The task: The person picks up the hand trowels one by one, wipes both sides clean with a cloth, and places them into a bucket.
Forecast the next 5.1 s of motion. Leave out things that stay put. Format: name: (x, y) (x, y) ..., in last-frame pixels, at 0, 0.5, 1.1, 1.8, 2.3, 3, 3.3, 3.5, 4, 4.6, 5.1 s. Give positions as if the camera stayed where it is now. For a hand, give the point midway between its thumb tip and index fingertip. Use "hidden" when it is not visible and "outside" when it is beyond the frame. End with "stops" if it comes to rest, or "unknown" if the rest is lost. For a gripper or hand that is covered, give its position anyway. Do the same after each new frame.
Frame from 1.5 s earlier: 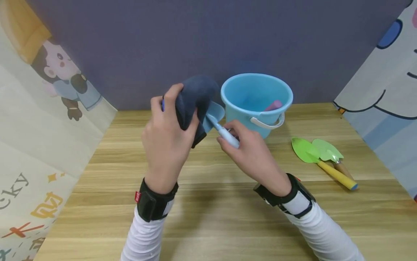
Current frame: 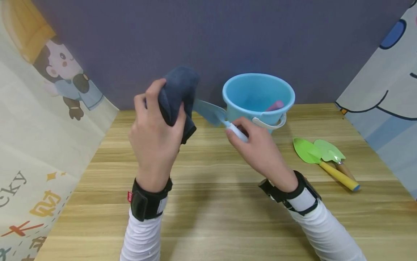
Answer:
dark blue-gray cloth: (179, 100) (179, 100) (200, 109) (217, 116) (215, 120) (210, 117) (208, 117) (205, 116) (197, 115) (182, 109) (174, 108)
light blue trowel: (223, 122) (222, 123) (223, 124) (227, 131) (226, 133) (222, 132) (222, 131) (220, 131) (217, 130) stops
left hand: (173, 92) (174, 92) (197, 101) (215, 109) (212, 113) (206, 110) (205, 109) (203, 108) (195, 104) (179, 98) (170, 95)
right hand: (229, 131) (228, 129) (227, 131) (228, 132) (227, 134) (224, 136) stops

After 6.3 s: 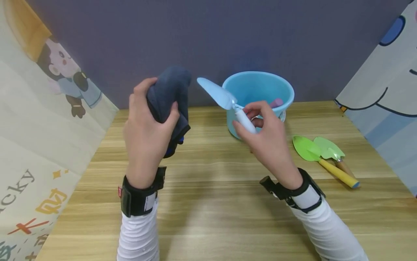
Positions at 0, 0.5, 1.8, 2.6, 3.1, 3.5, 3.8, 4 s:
dark blue-gray cloth: (169, 104) (201, 110) (207, 119) (198, 115) (192, 110) stops
light blue trowel: (234, 106) (233, 105) (226, 118) (220, 117) (219, 117) (220, 121) (237, 90) (247, 77)
left hand: (166, 91) (198, 100) (206, 107) (196, 100) (188, 98) stops
right hand: (242, 117) (238, 117) (229, 128) (226, 130) (226, 128) (233, 128) (253, 103) (261, 84)

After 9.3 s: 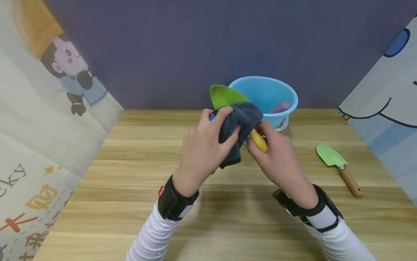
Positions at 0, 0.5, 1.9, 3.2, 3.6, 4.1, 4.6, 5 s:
dark blue-gray cloth: (236, 128) (233, 129) (220, 124) (200, 114) (189, 111) (180, 106) (188, 107) (192, 108)
green trowel with yellow handle: (246, 126) (243, 127) (238, 129) (236, 132) (237, 133) (237, 130) (237, 131) (235, 133)
left hand: (238, 120) (235, 119) (220, 110) (195, 98) (185, 94) (175, 91) (182, 92) (187, 94)
right hand: (252, 134) (249, 136) (244, 140) (241, 141) (242, 140) (243, 139) (242, 140) (239, 143)

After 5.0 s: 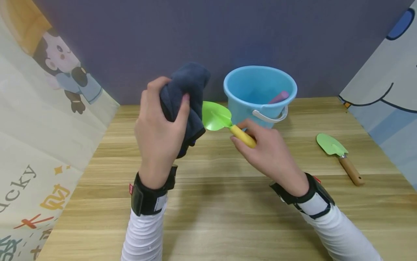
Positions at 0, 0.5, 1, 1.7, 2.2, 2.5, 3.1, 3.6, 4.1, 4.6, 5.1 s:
dark blue-gray cloth: (184, 102) (201, 108) (222, 118) (224, 120) (221, 120) (218, 119) (209, 118) (201, 115) (192, 112) (184, 110) (176, 109)
left hand: (178, 87) (199, 95) (222, 106) (223, 108) (219, 107) (217, 105) (206, 101) (196, 97) (188, 94) (179, 91) (170, 89)
right hand: (236, 136) (238, 132) (241, 129) (243, 132) (242, 135) (241, 136) (238, 138) (237, 142) stops

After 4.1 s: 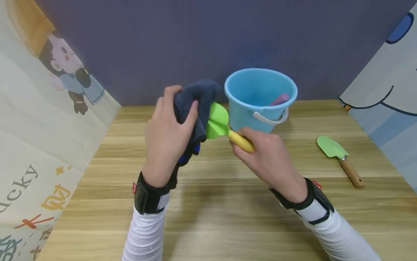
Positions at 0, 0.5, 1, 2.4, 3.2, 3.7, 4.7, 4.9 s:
dark blue-gray cloth: (194, 114) (186, 111) (178, 110) (200, 109) (230, 121) (225, 119) (203, 113) (198, 111)
green trowel with yellow handle: (228, 133) (228, 134) (229, 133) (243, 114) (241, 122) (237, 120) (233, 124) (232, 124)
left hand: (190, 96) (181, 92) (173, 90) (196, 95) (230, 111) (223, 108) (198, 97) (193, 96)
right hand: (237, 144) (237, 144) (237, 143) (247, 121) (245, 127) (242, 130) (239, 135) (238, 136)

